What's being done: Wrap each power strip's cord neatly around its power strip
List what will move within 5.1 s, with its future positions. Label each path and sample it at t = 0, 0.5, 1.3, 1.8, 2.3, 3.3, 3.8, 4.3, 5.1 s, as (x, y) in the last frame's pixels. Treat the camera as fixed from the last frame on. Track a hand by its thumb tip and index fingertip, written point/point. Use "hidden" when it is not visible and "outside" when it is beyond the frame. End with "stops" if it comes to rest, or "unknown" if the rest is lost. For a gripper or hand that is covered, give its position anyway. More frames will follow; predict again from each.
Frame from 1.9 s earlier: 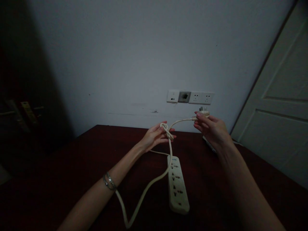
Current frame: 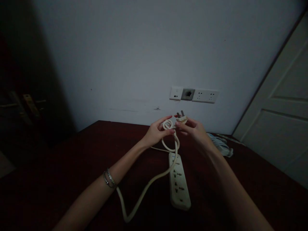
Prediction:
left hand: (175, 131)/(173, 116) (173, 131)/(173, 125) (169, 127)/(168, 122) (167, 121)/(163, 124) (172, 132)/(170, 133) (164, 128)/(163, 133) (164, 134)/(160, 139) (165, 139)/(160, 144) (169, 144)/(162, 149)
right hand: (176, 123)/(175, 119) (185, 118)/(184, 117) (174, 127)/(176, 127) (165, 133)/(166, 126) (172, 133)/(171, 128) (170, 127)/(169, 131) (171, 127)/(169, 131) (171, 128)/(171, 133) (173, 128)/(177, 129)

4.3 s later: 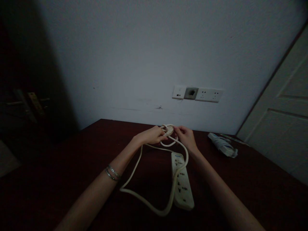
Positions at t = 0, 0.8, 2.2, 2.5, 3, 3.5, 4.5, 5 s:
left hand: (168, 139)/(163, 143) (172, 143)/(164, 148) (168, 125)/(165, 128) (162, 122)/(161, 126) (138, 110)/(139, 109) (130, 103)/(132, 98) (128, 96)/(130, 88) (158, 105)/(164, 95)
right hand: (174, 127)/(174, 133) (176, 127)/(180, 128) (161, 132)/(163, 144) (168, 131)/(165, 135) (190, 126)/(186, 129) (184, 134)/(182, 137) (186, 143)/(184, 147) (179, 137)/(176, 139)

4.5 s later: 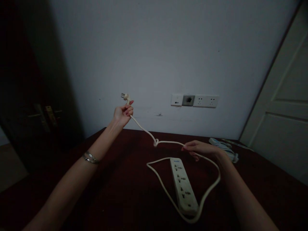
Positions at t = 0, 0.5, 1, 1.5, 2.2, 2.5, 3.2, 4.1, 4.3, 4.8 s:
left hand: (129, 106)/(131, 99) (154, 113)/(159, 105) (135, 111)/(137, 104) (128, 112)/(126, 111) (158, 127)/(160, 122) (164, 125)/(166, 128) (152, 121)/(154, 115) (160, 126)/(159, 120) (160, 130)/(160, 123) (165, 137)/(166, 128)
right hand: (183, 147)/(182, 152) (175, 142)/(174, 144) (162, 170)/(155, 161) (170, 130)/(171, 125) (174, 130)/(171, 123) (170, 131)/(165, 128) (166, 133)/(164, 138) (171, 130)/(168, 126) (172, 132)/(169, 128) (173, 134)/(169, 131)

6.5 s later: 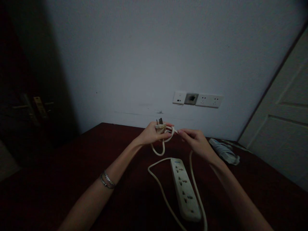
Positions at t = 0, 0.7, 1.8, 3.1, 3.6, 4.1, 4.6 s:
left hand: (172, 136)/(174, 127) (159, 121)/(156, 119) (170, 138)/(162, 147) (165, 126)/(167, 133) (165, 128)/(169, 133) (171, 134)/(172, 136) (174, 131)/(174, 133)
right hand: (178, 131)/(176, 139) (187, 122)/(188, 130) (175, 129)/(175, 134) (170, 138)/(170, 136) (176, 130)/(178, 140) (179, 130)/(179, 123) (182, 131)/(176, 123)

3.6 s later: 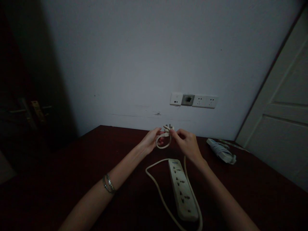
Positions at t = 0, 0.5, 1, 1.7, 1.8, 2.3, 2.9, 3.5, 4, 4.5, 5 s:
left hand: (162, 129)/(165, 134) (167, 135)/(169, 137) (170, 132)/(170, 134) (168, 132)/(169, 133) (168, 132)/(169, 132) (169, 133)/(170, 134) (171, 135)/(167, 134) (172, 133)/(173, 129) (173, 144)/(170, 135) (174, 150)/(172, 141) (173, 142)/(168, 140)
right hand: (172, 131)/(175, 140) (175, 131)/(176, 124) (178, 132)/(172, 124) (175, 132)/(170, 127) (174, 132)/(170, 127) (175, 135)/(170, 128) (171, 140)/(167, 134) (173, 137)/(173, 134) (176, 128)/(176, 132) (185, 126)/(181, 129) (192, 125)/(192, 127)

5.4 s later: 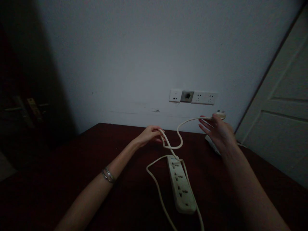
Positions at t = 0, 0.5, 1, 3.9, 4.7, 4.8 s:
white power strip with cord: (180, 184) (180, 184) (181, 185) (180, 189) (174, 189) (175, 185)
left hand: (164, 133)/(164, 134) (155, 133)/(161, 129) (154, 147)/(155, 144) (126, 107)/(127, 108) (113, 136)/(111, 138) (109, 141)/(107, 144)
right hand: (212, 115)/(211, 118) (248, 115)/(249, 115) (271, 113)/(270, 111) (276, 127)/(286, 119) (269, 133)/(279, 125) unknown

